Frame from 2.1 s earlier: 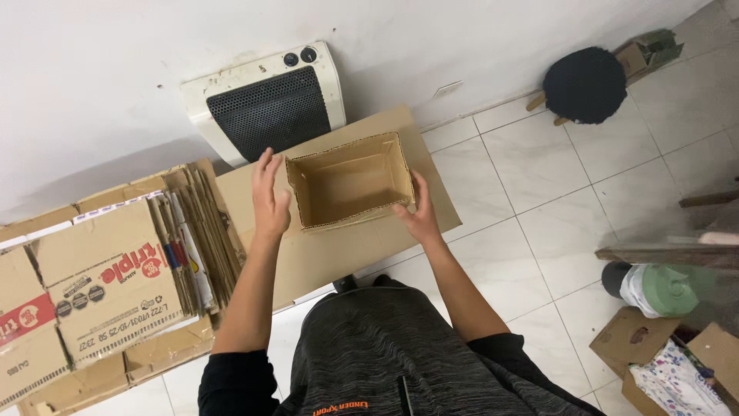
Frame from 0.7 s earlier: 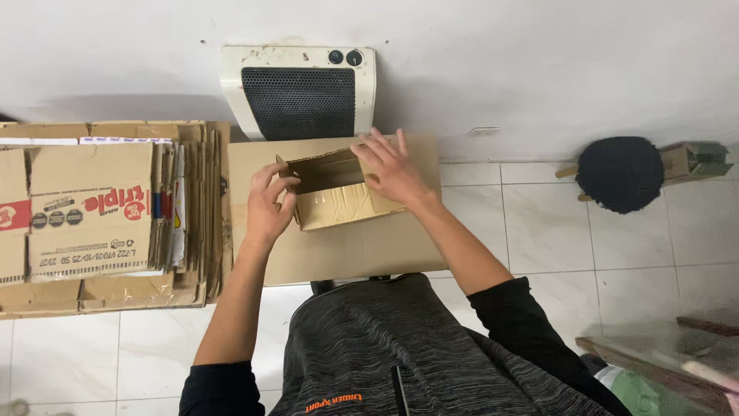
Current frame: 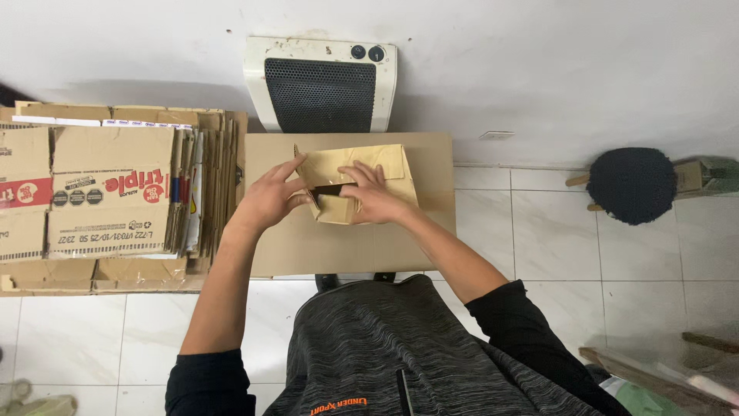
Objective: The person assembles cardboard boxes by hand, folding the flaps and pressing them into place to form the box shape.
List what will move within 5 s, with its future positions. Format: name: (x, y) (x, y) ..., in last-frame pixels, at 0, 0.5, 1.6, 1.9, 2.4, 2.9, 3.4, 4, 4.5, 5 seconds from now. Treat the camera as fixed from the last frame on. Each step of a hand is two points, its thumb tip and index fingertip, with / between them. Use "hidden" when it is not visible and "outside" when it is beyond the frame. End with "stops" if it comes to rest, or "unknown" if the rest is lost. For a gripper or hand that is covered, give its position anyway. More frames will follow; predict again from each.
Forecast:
small tan meta cardboard box: (356, 184) (365, 187) (364, 165) (359, 183) (358, 190) stops
left hand: (312, 206)/(316, 186) (331, 193)/(336, 168) (306, 187)/(308, 178) (330, 219)/(306, 185) (348, 211)/(349, 177) (332, 196)/(329, 170) (298, 199)/(305, 192) (323, 200)/(316, 190) (339, 194)/(334, 192) (334, 208)/(320, 180)
right hand: (351, 225)/(340, 196) (352, 227)/(343, 192) (439, 170)/(432, 164) (394, 198)/(416, 187) (400, 213)/(412, 200) (382, 206)/(381, 196) (352, 216)/(337, 187) (349, 235)/(343, 220) (349, 225)/(346, 192) (363, 204)/(365, 188)

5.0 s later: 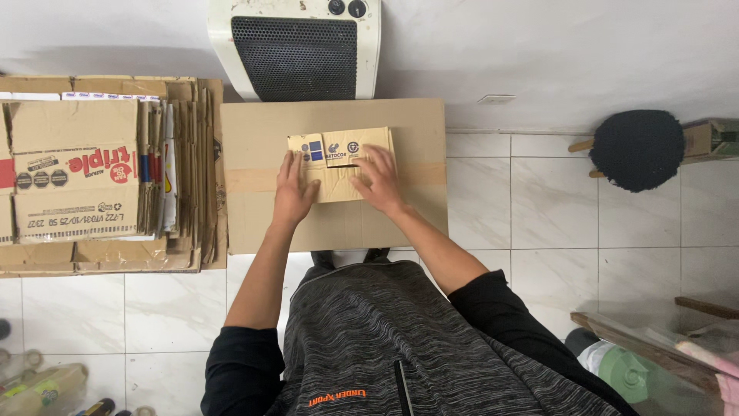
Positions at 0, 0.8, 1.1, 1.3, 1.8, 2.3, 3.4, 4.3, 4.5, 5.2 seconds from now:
small tan meta cardboard box: (342, 165) (359, 164) (491, 159) (564, 159) (497, 167) (453, 166) (442, 160) stops
left hand: (318, 183)/(303, 153) (323, 178)/(299, 155) (431, 184)/(409, 146) (502, 186)/(478, 150) (454, 195)/(437, 180) (425, 194)/(413, 183) (464, 267)/(448, 267) (324, 354)/(320, 343) (306, 361)/(304, 355) (35, 300)/(30, 290)
right hand: (348, 178)/(350, 161) (387, 169)/(404, 164) (506, 182)/(518, 173) (566, 185)/(577, 179) (502, 199)/(510, 184) (462, 192)/(463, 183) (455, 290)/(453, 289) (415, 304)/(413, 305) (382, 298)/(381, 303) (156, 228)/(166, 215)

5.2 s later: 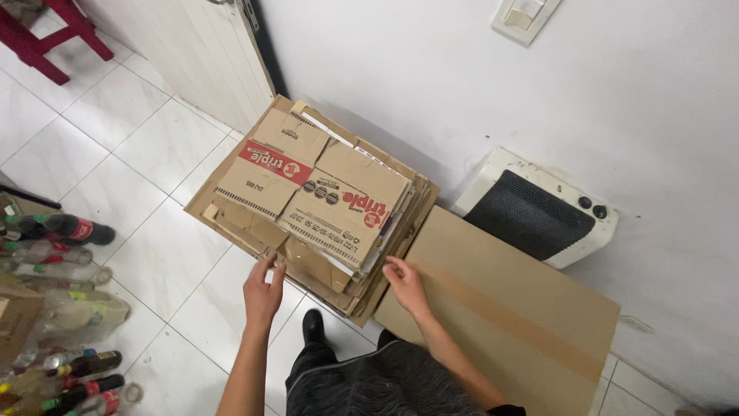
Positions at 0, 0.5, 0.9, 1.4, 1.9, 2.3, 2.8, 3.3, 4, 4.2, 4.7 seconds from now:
cardboard box with red triple logo: (312, 187) (317, 190) (321, 190) (376, 201) (481, 292) (508, 308) (538, 309) (556, 314) (572, 310) (565, 308) (558, 310)
left hand: (285, 267)/(279, 256) (260, 165)/(242, 156) (263, 157)/(255, 154) (285, 159)/(288, 142) (430, 234)/(434, 220) (473, 250)/(477, 231) (498, 263)/(502, 216) (566, 339)/(558, 326) (539, 304)/(571, 287) (546, 307)/(568, 277) (516, 288)/(529, 260)
right hand: (384, 268)/(386, 261) (373, 225)/(398, 230) (375, 218)/(395, 227) (434, 269)/(457, 264) (533, 378)/(538, 370) (546, 389)/(562, 380) (628, 405)/(612, 387) (640, 384)/(628, 372) (635, 394)/(621, 352) (594, 355)/(584, 335) (553, 331)/(557, 298)

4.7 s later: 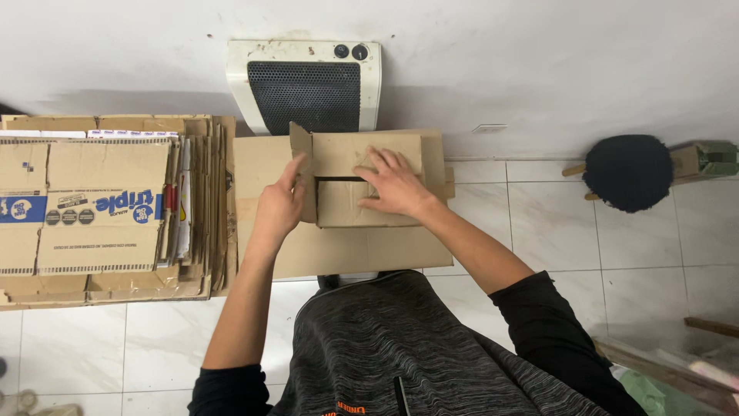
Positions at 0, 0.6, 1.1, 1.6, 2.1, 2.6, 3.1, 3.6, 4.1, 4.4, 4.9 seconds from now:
cardboard box with red triple logo: (356, 179) (360, 185) (376, 182) (378, 181) (379, 160) (372, 183) (368, 189) (362, 189) (356, 190) (358, 193) (365, 197)
left hand: (297, 188)/(295, 152) (327, 194)/(323, 175) (333, 191)/(335, 155) (349, 197)/(324, 173) (309, 193)/(322, 186) (337, 236)/(321, 190) (344, 210)/(353, 187) (344, 203)/(349, 158) (305, 207)/(294, 175) (303, 217)/(316, 196) (338, 211)/(333, 197)
right hand: (361, 201)/(352, 168) (353, 239)/(348, 203) (361, 222)/(356, 182) (423, 179)/(447, 167) (458, 181)/(437, 174) (414, 224)/(432, 193) (431, 214)/(437, 199) (386, 225)/(388, 199) (361, 179)/(347, 163) (342, 233)/(332, 192) (355, 243)/(350, 226)

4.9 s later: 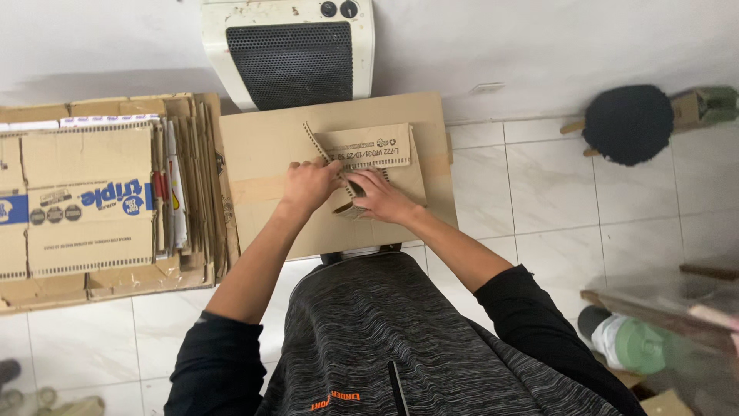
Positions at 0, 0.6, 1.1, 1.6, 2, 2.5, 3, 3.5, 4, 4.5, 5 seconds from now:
cardboard box with red triple logo: (367, 169) (369, 163) (416, 151) (598, 138) (513, 147) (461, 135) (457, 142) stops
left hand: (340, 185)/(334, 172) (333, 177)/(315, 150) (367, 176)/(344, 146) (521, 177)/(496, 154) (457, 186)/(441, 173) (419, 171)/(409, 162) (417, 183)/(403, 173) (486, 287)/(481, 289) (351, 334)/(347, 330) (273, 316)/(275, 312) (26, 299)/(22, 293)
right hand: (360, 217)/(354, 200) (389, 183)/(416, 160) (424, 177)/(449, 169) (576, 186)/(583, 178) (511, 187)/(515, 176) (464, 169)/(466, 159) (463, 178)/(470, 168) (472, 292)/(467, 291) (426, 297)/(422, 293) (314, 273)/(310, 269) (182, 232)/(194, 212)

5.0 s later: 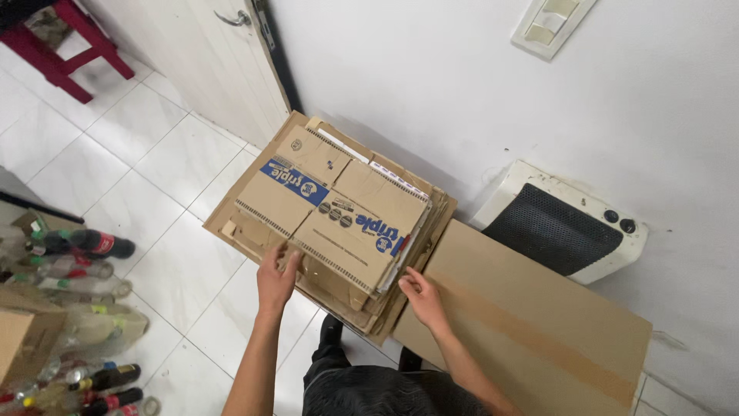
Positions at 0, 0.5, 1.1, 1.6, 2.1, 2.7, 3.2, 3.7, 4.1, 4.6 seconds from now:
cardboard box with blue triple logo: (331, 208) (332, 208) (345, 196) (451, 265) (531, 315) (570, 316) (566, 308) (554, 297) stops
left hand: (298, 251)/(289, 242) (286, 180)/(266, 170) (275, 156)/(264, 146) (380, 200)/(379, 203) (492, 266)/(481, 249) (548, 272)/(556, 244) (544, 326)/(560, 299) (531, 295)/(572, 275) (533, 282)/(542, 249) (516, 287)/(527, 279)
right hand: (399, 280)/(406, 269) (388, 243)/(411, 245) (406, 248)/(432, 243) (517, 328)/(564, 329) (563, 399)/(597, 394) (602, 407)/(629, 397) (652, 397)/(650, 376) (634, 383)/(636, 361) (592, 344)/(585, 334) (562, 320)/(568, 296)

